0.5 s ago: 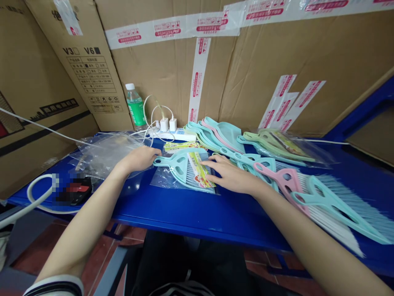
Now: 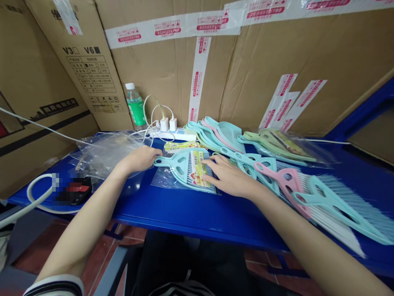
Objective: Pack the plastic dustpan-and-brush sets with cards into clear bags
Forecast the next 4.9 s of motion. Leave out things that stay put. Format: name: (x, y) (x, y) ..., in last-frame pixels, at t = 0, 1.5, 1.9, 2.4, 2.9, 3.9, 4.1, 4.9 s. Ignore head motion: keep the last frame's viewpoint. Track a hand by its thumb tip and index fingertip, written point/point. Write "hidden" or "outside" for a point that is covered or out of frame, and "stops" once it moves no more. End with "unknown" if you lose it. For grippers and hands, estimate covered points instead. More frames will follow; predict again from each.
teal dustpan-and-brush set with card in clear bag: (188, 169) (183, 169) (183, 169) (181, 169) (183, 173) (187, 183) stops
left hand: (155, 156)/(158, 163) (147, 155)/(150, 161) (146, 155)/(151, 160) (145, 156)/(149, 161) (148, 156)/(155, 160) (162, 155)/(164, 150) (164, 158)/(168, 150) (165, 158)/(175, 154)
right hand: (202, 174)/(198, 164) (210, 173)/(205, 170) (206, 175)/(202, 168) (206, 175)/(203, 169) (211, 165)/(206, 166) (223, 174)/(210, 171) (226, 179)/(205, 160) (225, 185)/(202, 162)

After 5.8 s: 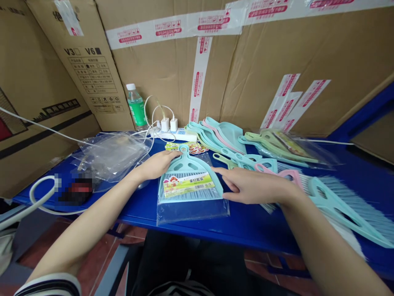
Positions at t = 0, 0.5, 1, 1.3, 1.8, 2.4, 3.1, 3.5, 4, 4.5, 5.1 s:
left hand: (169, 161)/(183, 156) (169, 156)/(173, 158) (170, 159)/(174, 163) (175, 161)/(181, 160) (181, 164)/(187, 159) (192, 202)/(195, 205) (195, 194)/(194, 194) (192, 192)/(193, 193) (188, 194)/(194, 195) (186, 194)/(194, 197) (189, 191)/(197, 185)
right hand: (224, 194)/(208, 183) (211, 177)/(211, 172) (208, 185)/(202, 162) (207, 187)/(199, 164) (209, 201)/(208, 189) (211, 191)/(216, 196) (208, 186)/(219, 191) (207, 188)/(219, 192) (208, 188)/(219, 193) (207, 187)/(220, 192) (209, 197)/(217, 195)

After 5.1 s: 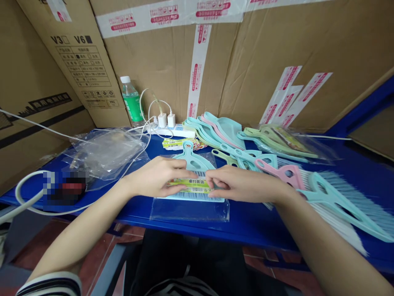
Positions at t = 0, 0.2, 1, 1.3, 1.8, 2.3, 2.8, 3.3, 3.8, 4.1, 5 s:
left hand: (187, 188)/(196, 182) (182, 195)/(188, 189) (179, 192)/(179, 199) (179, 190)/(177, 197) (179, 190)/(173, 196) (169, 190)/(168, 195) (175, 188)/(165, 194) (174, 188)/(165, 194) (160, 193)/(166, 198) (160, 196)/(165, 200) (159, 197)/(163, 202)
right hand: (208, 194)/(216, 192) (211, 197)/(214, 193) (189, 198)/(193, 196) (193, 188)/(192, 190) (191, 186)/(192, 191) (191, 189)/(195, 192) (190, 184)/(190, 192) (197, 185)/(193, 192) (214, 187)/(211, 196) (221, 191)/(219, 200) (224, 197)/(228, 207)

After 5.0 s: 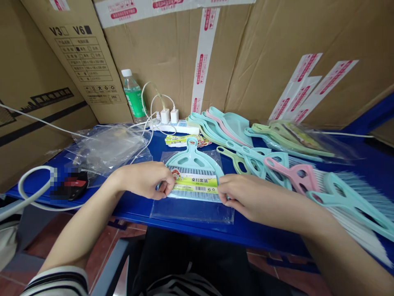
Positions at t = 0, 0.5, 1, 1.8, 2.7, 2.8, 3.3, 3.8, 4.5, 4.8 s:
left hand: (161, 195)/(165, 200) (161, 195)/(165, 200) (164, 200)/(165, 199) (166, 197)/(159, 180) (166, 194)/(169, 198) (165, 201)/(168, 198) (162, 222)/(168, 197) (156, 202)/(171, 201) (167, 219)/(173, 199) (170, 213)/(174, 197)
right hand: (230, 197)/(233, 208) (216, 195)/(221, 199) (219, 194)/(224, 196) (222, 197)/(226, 191) (224, 198)/(227, 199) (225, 199)/(228, 201) (225, 225)/(229, 205) (230, 228)/(227, 206) (232, 216)/(228, 211) (227, 214)/(230, 210)

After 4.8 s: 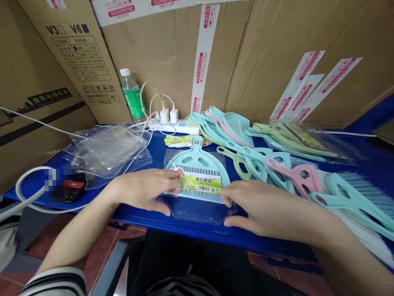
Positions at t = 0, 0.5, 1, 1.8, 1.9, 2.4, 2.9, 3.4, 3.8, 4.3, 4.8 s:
left hand: (169, 215)/(174, 199) (175, 216)/(176, 200) (181, 185)/(172, 191) (178, 187)/(174, 193) (178, 187)/(173, 194) (165, 189)/(168, 193) (172, 181)/(168, 188) (179, 182)/(169, 188) stops
right hand: (228, 217)/(231, 213) (222, 223)/(221, 208) (219, 201)/(232, 212) (217, 189)/(230, 206) (217, 190)/(230, 206) (216, 189)/(227, 204) (217, 185)/(235, 203) (217, 185)/(229, 200) (217, 184)/(221, 193) (216, 182)/(223, 192) (222, 181)/(219, 188)

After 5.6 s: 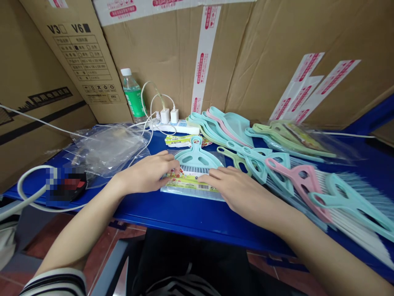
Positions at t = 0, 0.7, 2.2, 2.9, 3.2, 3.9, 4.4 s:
left hand: (170, 176)/(172, 178) (170, 179)/(192, 188) (162, 169)/(170, 185) (177, 177)/(172, 182) (177, 179)/(193, 184) (172, 181)/(189, 188) (169, 178)/(183, 188)
right hand: (223, 185)/(199, 188) (216, 189)/(200, 193) (237, 186)/(218, 194) (217, 180)/(220, 191) (212, 183)/(202, 189) (215, 188)/(204, 192) (219, 186)/(211, 196)

